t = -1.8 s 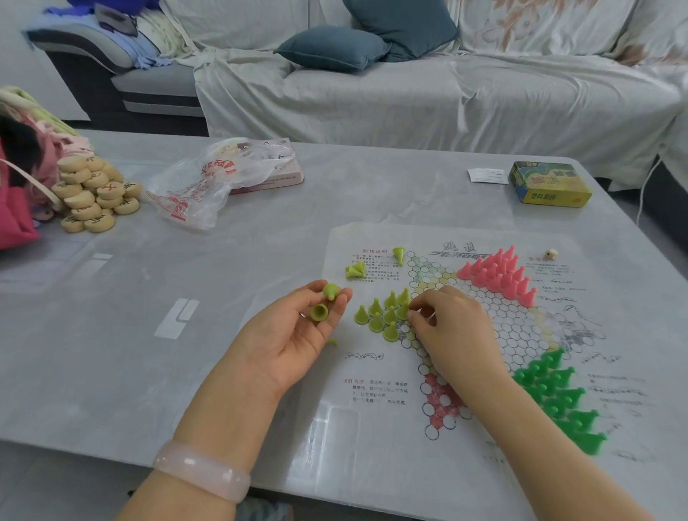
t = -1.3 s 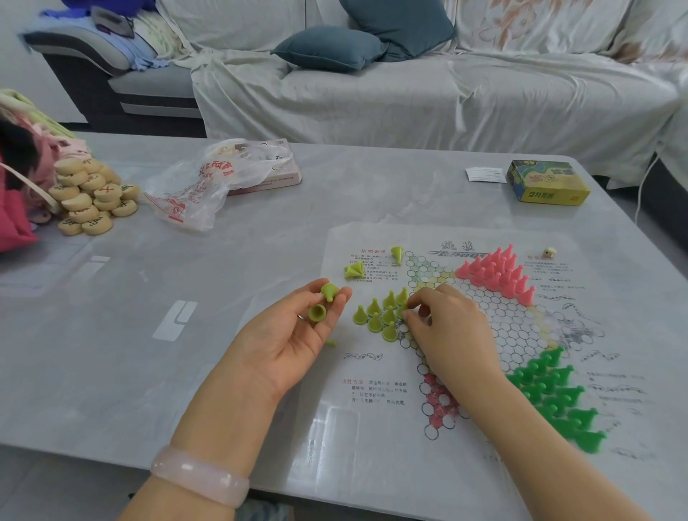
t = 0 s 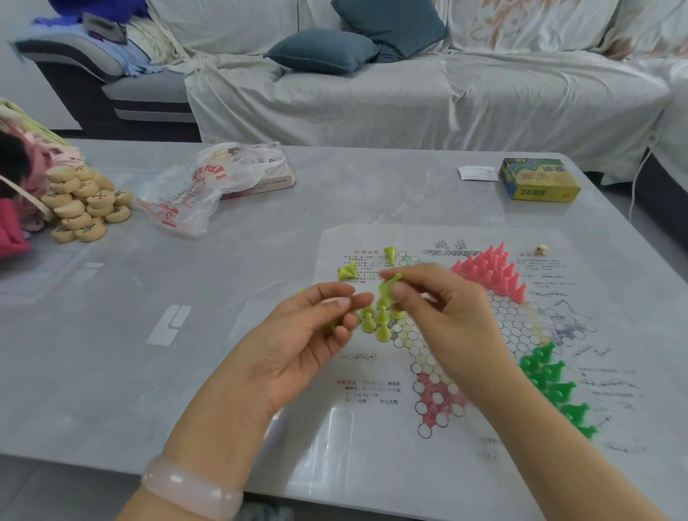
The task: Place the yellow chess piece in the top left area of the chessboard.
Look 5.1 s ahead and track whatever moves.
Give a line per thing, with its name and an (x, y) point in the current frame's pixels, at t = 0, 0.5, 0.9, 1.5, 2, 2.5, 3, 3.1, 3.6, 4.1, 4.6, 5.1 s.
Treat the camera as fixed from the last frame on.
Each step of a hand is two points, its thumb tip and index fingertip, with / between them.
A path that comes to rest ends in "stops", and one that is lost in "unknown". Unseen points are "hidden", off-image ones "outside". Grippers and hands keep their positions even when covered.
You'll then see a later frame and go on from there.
yellow-green cone piece: (389, 287) (410, 307) (398, 324) stops
yellow-green cone piece: hidden (316, 342) (316, 329) (322, 332) (325, 320) (367, 323) (408, 294) (408, 295) (403, 326) (398, 341) (399, 341) hidden
yellow-green cone piece: hidden (306, 296) (306, 296) (306, 296) (306, 296) (306, 296) (306, 296) (307, 299) (311, 309) (315, 301) (327, 304) (383, 299)
left hand: (352, 304)/(353, 292) (319, 332)/(323, 320) (314, 320)/(321, 315) (324, 323)/(328, 317) (332, 320)/(334, 316) (375, 324)/(346, 316) (299, 303)/(313, 265) (298, 305)/(317, 273) (307, 303)/(315, 301) (320, 295)/(321, 295) (332, 301)/(329, 296) (394, 302)/(369, 297)
right hand: (389, 285)/(379, 270) (411, 299)/(406, 299) (402, 313)/(397, 314) (397, 312)/(396, 311) (402, 313)/(401, 305) (368, 324)/(359, 323) (407, 291)/(404, 289) (409, 292)/(404, 291) (406, 317)/(405, 322) (402, 325)/(397, 324) (400, 325)/(395, 317) (391, 304)/(382, 292)

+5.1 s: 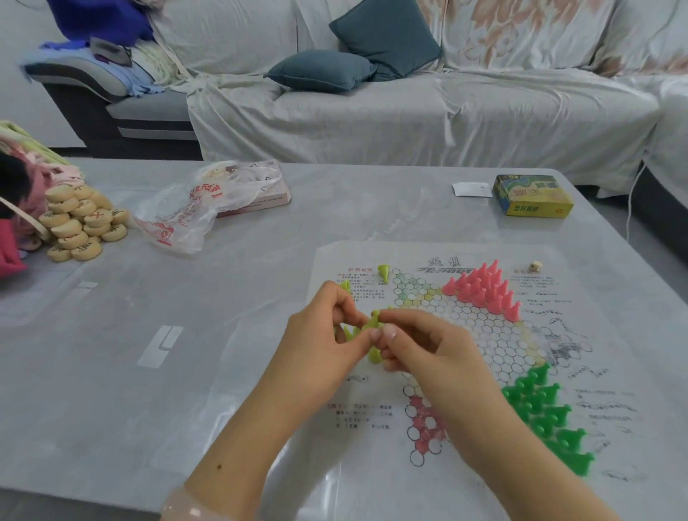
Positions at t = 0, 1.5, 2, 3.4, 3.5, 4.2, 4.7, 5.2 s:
yellow-green cone piece: (372, 321) (409, 306) (400, 311) hidden hidden (401, 311) stops
yellow-green cone piece: hidden (315, 311) (316, 312) hidden hidden (430, 303) (403, 322) (402, 325)
yellow-green cone piece: (345, 286) hidden hidden hidden hidden (354, 301) (319, 294) (326, 298)
left hand: (383, 324)/(359, 319) (314, 308)/(326, 304) (314, 302)/(328, 299) (355, 296)/(380, 301) (358, 301)/(385, 306) (351, 309)/(366, 297) (318, 294)/(322, 292) (325, 296)/(326, 296)
right hand: (381, 326)/(371, 314) (419, 292)/(413, 289) (407, 298)/(401, 292) (359, 314)/(337, 294) (360, 316)/(340, 300) (428, 303)/(430, 298) (407, 316)/(403, 312) (408, 317)/(403, 310)

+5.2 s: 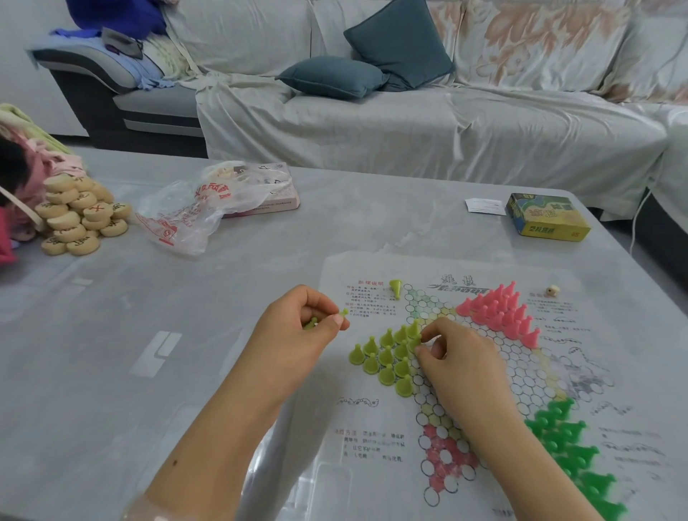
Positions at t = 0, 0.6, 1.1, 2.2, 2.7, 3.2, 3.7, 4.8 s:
yellow-green cone piece: (341, 315) (388, 317) (435, 318) (460, 323) (436, 357) (420, 363) stops
yellow-green cone piece: (396, 287) (396, 287) (396, 287) (345, 286) (356, 297) (367, 308) (371, 315) (442, 345)
left hand: (339, 311)/(340, 311) (382, 303)/(372, 324) (421, 307)/(415, 317) (338, 263)/(353, 286) (346, 290)/(360, 303) (373, 307)/(367, 314) (381, 319)/(374, 319) (395, 327)/(398, 320)
right hand: (422, 337)/(417, 329) (385, 341)/(369, 326) (431, 304)/(428, 300) (460, 320)/(460, 310) (440, 343)/(432, 341) (428, 347)/(419, 346) (422, 346)/(419, 347) (441, 339)/(439, 338)

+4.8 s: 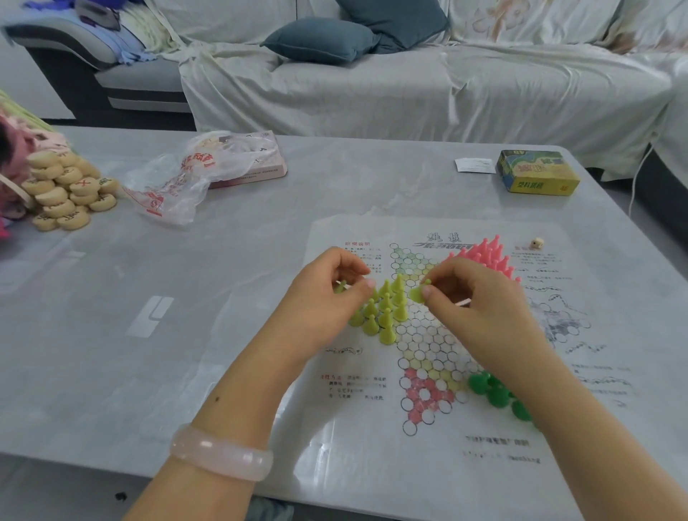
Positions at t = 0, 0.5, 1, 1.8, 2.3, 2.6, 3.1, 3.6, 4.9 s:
yellow-green cone piece: hidden hidden hidden (369, 284) (411, 298) (410, 338) (404, 345) stops
yellow-green cone piece: (419, 292) (404, 326) (402, 327) hidden hidden (401, 326) stops
left hand: (374, 277)/(376, 270) (330, 286)/(349, 267) (333, 287)/(351, 268) (375, 288)/(387, 270) (390, 304)/(414, 263) (335, 276)/(359, 246) (340, 277)/(363, 245) (341, 280)/(368, 249) (366, 262)/(389, 247)
right hand: (418, 287)/(416, 285) (405, 312)/(401, 312) (403, 312)/(400, 314) (403, 280)/(392, 300) (406, 299)/(406, 298) (411, 332)/(410, 331) (400, 334)/(403, 333) (401, 333)/(399, 329) (543, 245)/(524, 232)

